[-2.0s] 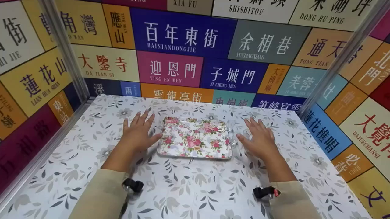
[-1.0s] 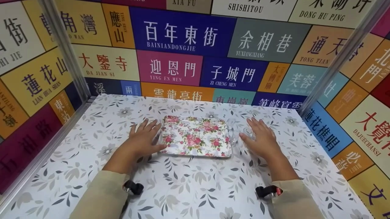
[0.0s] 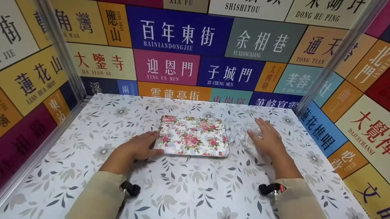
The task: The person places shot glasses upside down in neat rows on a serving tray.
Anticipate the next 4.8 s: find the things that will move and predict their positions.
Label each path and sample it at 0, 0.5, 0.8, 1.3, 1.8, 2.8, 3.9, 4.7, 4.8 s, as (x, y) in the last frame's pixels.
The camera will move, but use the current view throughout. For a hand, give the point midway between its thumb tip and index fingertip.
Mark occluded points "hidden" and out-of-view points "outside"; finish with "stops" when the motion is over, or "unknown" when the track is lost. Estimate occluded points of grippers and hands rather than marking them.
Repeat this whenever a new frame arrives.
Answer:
clear shot glass: hidden (264, 130) (264, 130) (263, 132) (263, 132) (258, 121) (218, 114) (184, 116) (181, 117)
right hand: (255, 121) (269, 121) (271, 123) (269, 128) (266, 131) (258, 117) (219, 115) (185, 117) (183, 118)

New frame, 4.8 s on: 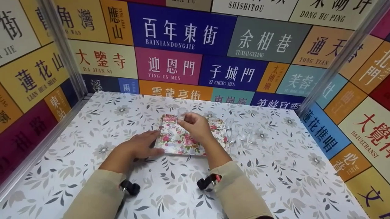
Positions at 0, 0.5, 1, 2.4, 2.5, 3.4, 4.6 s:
clear shot glass: (182, 116) (179, 118) (177, 118) (172, 136) stops
right hand: (184, 117) (183, 118) (183, 117) (174, 132) (174, 132) (204, 119) (257, 120)

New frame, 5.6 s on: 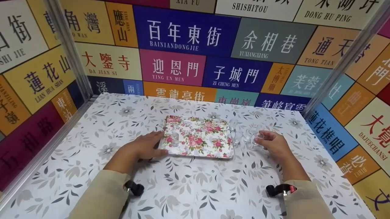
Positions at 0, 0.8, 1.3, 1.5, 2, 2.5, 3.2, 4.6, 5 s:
clear shot glass: (257, 139) (258, 140) (260, 133) (262, 130) (260, 122) (249, 114) (216, 111) (189, 116) (186, 118)
right hand: (260, 132) (259, 136) (261, 129) (262, 126) (262, 118) (248, 114) (216, 113) (192, 116) (190, 119)

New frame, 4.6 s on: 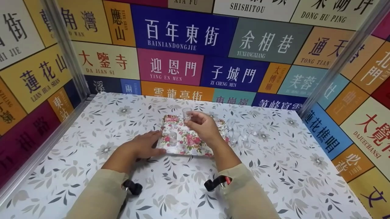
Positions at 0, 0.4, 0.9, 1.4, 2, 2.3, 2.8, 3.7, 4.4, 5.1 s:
clear shot glass: (187, 116) (184, 117) (183, 118) (184, 120) (183, 132) (183, 136) stops
right hand: (190, 115) (188, 118) (192, 115) (192, 116) (186, 128) (185, 131) (185, 131) (214, 119) (239, 116) (257, 114)

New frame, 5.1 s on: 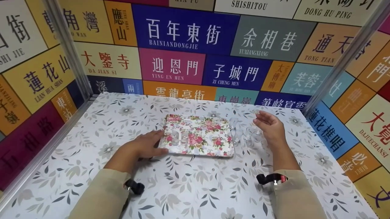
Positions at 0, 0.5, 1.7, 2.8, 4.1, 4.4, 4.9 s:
clear shot glass: (255, 129) (255, 129) (256, 129) (265, 123) (239, 112) (228, 112) (211, 112)
right hand: (260, 112) (267, 114) (261, 128) (266, 117) (240, 110) (229, 110) (212, 111)

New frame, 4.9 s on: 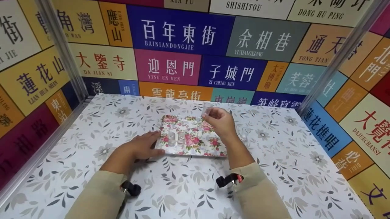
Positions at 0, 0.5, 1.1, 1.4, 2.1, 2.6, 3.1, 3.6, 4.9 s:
clear shot glass: (207, 113) (196, 114) (192, 116) (192, 118) (193, 126) (191, 136) stops
right hand: (208, 111) (199, 114) (197, 115) (199, 114) (195, 124) (193, 131) (192, 133) (199, 124) (246, 117)

